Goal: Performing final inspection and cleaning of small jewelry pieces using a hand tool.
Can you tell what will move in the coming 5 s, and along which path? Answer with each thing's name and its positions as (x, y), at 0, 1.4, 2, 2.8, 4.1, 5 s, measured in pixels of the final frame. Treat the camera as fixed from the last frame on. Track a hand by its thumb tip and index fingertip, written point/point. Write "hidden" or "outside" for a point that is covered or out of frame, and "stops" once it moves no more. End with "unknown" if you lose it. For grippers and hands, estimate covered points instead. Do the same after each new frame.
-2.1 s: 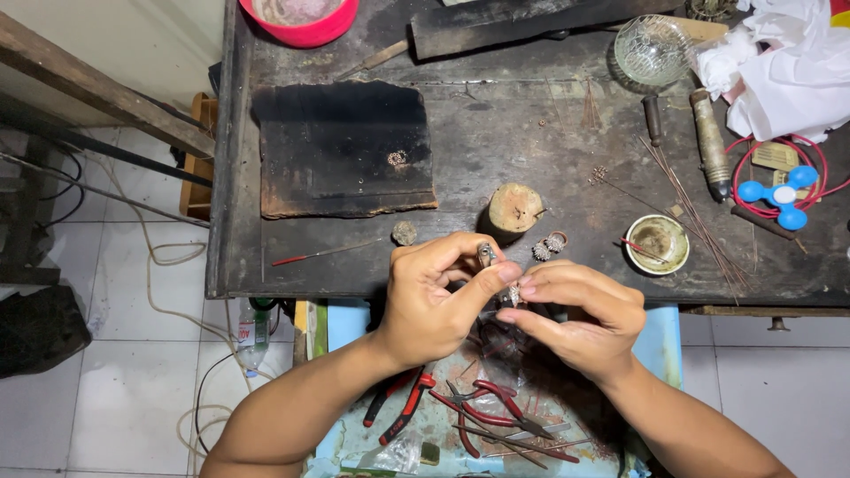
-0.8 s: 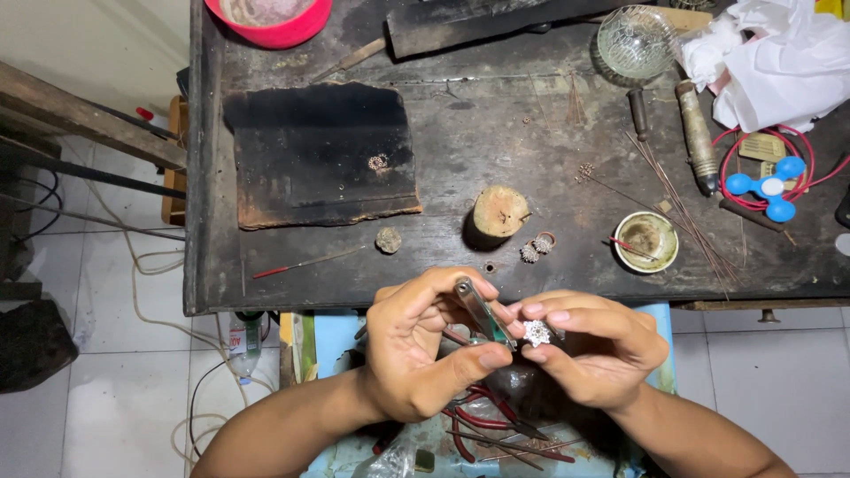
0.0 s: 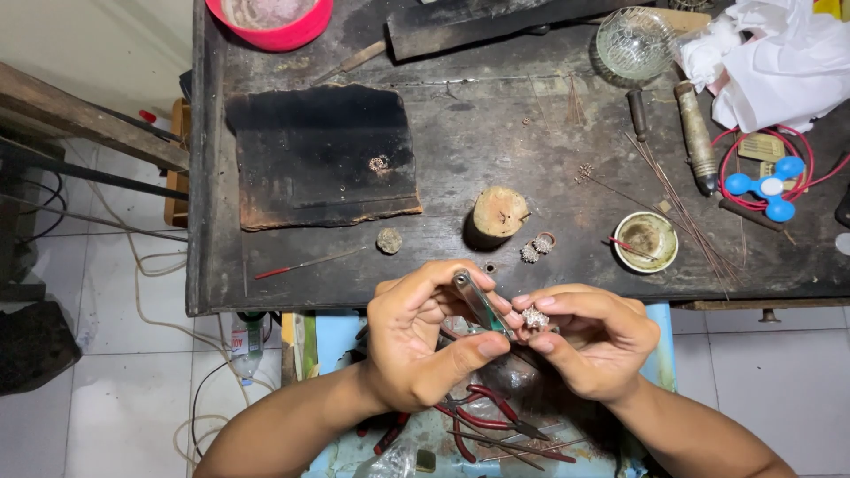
metal nail clipper with green lever: (481, 304) hidden hidden (539, 390) stops
silver flower-shaped ring: (534, 320) (542, 292) (535, 290) (481, 235) (512, 280) (516, 281)
silver flower-shaped ring: (529, 251) (529, 251) (529, 251) (529, 251) hidden (534, 273)
silver flower-shaped ring: (543, 243) (543, 243) (543, 243) (543, 243) (552, 279) (545, 283)
left hand: (505, 340)/(489, 287) (518, 350)/(523, 335) (512, 322)/(514, 305) (482, 254)/(484, 263) (520, 297)/(515, 287) (525, 298)/(517, 290)
right hand: (536, 335)/(540, 306) (540, 313)/(561, 276) (536, 308)/(550, 275) (599, 235)/(609, 221) (536, 293)/(544, 261) (529, 294)/(544, 266)

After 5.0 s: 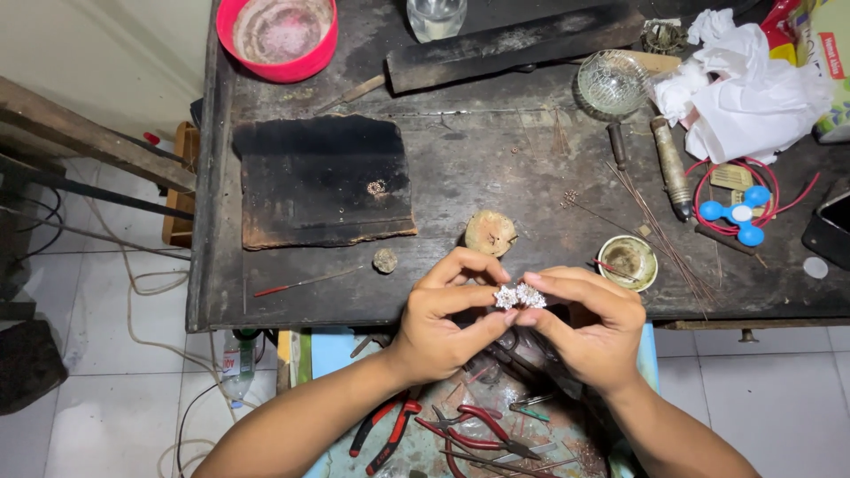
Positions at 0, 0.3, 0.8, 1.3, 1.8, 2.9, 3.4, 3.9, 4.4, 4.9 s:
silver flower-shaped ring: (506, 297) (498, 283) (490, 271) (494, 275) (500, 286) (499, 289) (495, 286) (494, 288) (500, 297) (476, 336)
silver flower-shaped ring: (523, 291) (521, 276) (513, 268) (516, 273) (522, 286) (520, 294) (516, 291) (514, 291) (519, 305) (534, 264)
silver flower-shaped ring: (534, 300) (529, 289) (533, 276) (537, 277) (545, 290) (542, 299) (548, 295) (531, 286) stops
left hand: (515, 313)/(507, 306) (511, 298)/(510, 287) (511, 296)/(508, 281) (517, 302)/(513, 287) (511, 299)/(510, 290) (512, 304)/(515, 297) (509, 297)/(509, 297) (506, 301)/(510, 301) (509, 307)/(514, 304) (464, 351)/(471, 336)
right hand: (519, 311)/(532, 284) (518, 299)/(530, 265) (523, 292)/(534, 262) (527, 291)/(543, 263) (518, 301)/(553, 271) (514, 308)/(554, 283) (523, 303)/(552, 290) (525, 298)/(527, 277) (506, 313)/(509, 297) (534, 270)/(529, 247)

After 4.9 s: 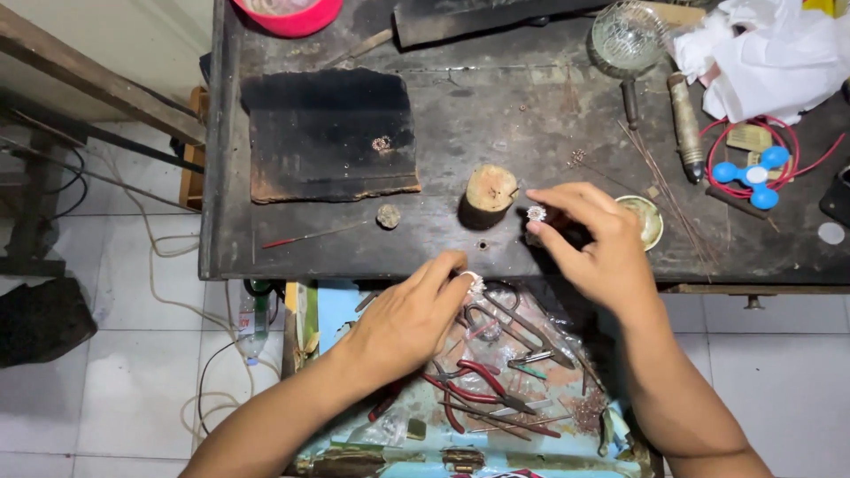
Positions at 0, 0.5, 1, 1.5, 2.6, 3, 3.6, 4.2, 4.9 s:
silver flower-shaped ring: (474, 283) (450, 280) (448, 280) (471, 276) (503, 239) (509, 248) (522, 261) (518, 257) (529, 233)
silver flower-shaped ring: (535, 214) (514, 227) stops
silver flower-shaped ring: (530, 236) (530, 235) (509, 230) (509, 230) (509, 230) hidden hidden hidden hidden
left hand: (462, 295)/(469, 282) (436, 292)/(444, 276) (427, 290)/(442, 280) (448, 297)/(442, 273) (448, 387)/(457, 391) (463, 395)/(467, 394) (459, 394)/(453, 400) (459, 399)/(462, 397) (416, 390)/(423, 392)
right hand: (535, 221)/(531, 197) (518, 237)/(516, 218) (478, 281)/(477, 258) (466, 284)/(469, 269) (497, 242)/(503, 226) (504, 254)/(509, 238) (513, 272)/(521, 248) (507, 267)/(521, 251) (514, 239)/(534, 221)

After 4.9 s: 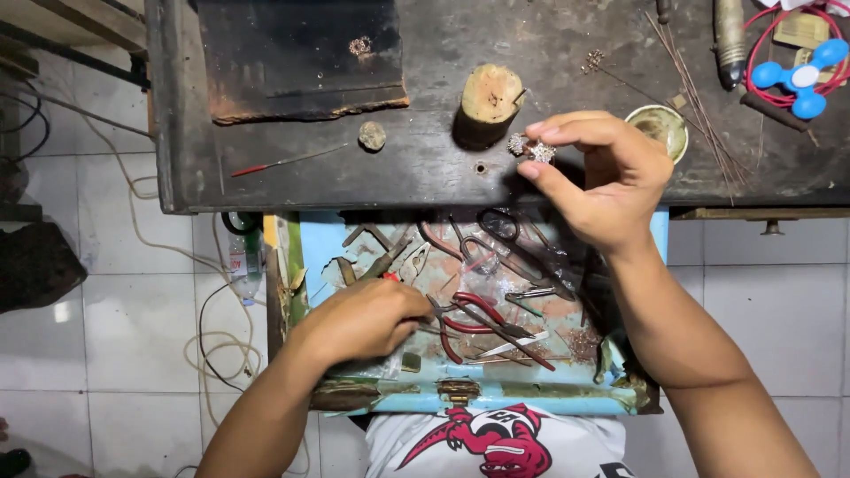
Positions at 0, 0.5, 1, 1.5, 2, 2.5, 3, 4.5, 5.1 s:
silver flower-shaped ring: (541, 153) (553, 146) (541, 150) (547, 166) (534, 171) (532, 174) stops
red-handled needle file: (428, 305) (431, 225) (416, 159) (458, 142) (448, 268) (438, 264) (440, 259) (436, 236) (408, 211)
left hand: (413, 328)/(421, 329) (394, 308)/(461, 196) (437, 148)/(471, 135) (480, 133)/(492, 123) (488, 235)/(496, 217) (495, 226)/(495, 202) (493, 215)/(496, 203) (491, 202)/(486, 186) (467, 183)/(467, 170)
right hand: (523, 161)/(547, 138) (536, 157)/(568, 137) (530, 164)/(551, 133) (526, 180)/(548, 157) (527, 184)/(546, 156) (526, 188)/(544, 159) (525, 190)/(541, 173) (512, 178)/(534, 176) (522, 191)/(542, 165)

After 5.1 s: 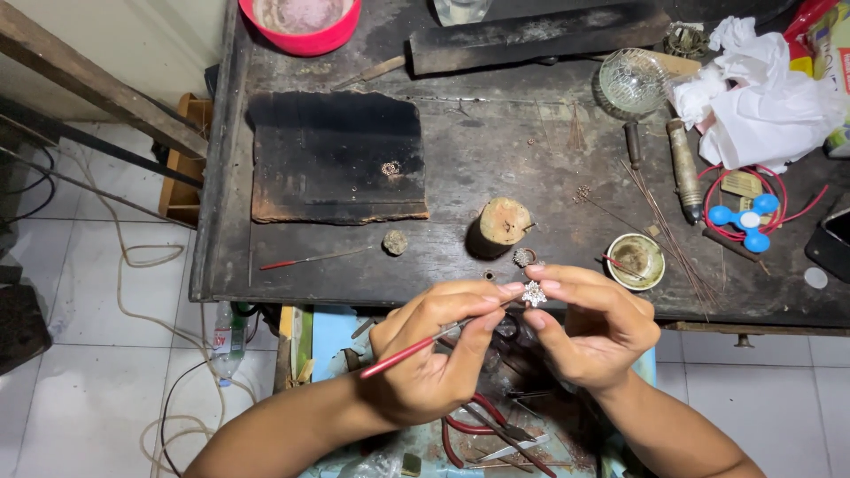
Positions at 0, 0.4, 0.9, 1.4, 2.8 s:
red-handled needle file: (445, 333) (450, 346) (454, 347) (464, 349) (478, 385)
left hand: (494, 313)/(496, 303) (500, 323)/(503, 313) (488, 314)/(502, 317) (473, 309)/(505, 322) (507, 351)/(521, 334)
right hand: (530, 309)/(546, 288) (528, 307)/(548, 293) (527, 307)/(544, 298) (529, 300)/(543, 295) (537, 314)/(560, 305)

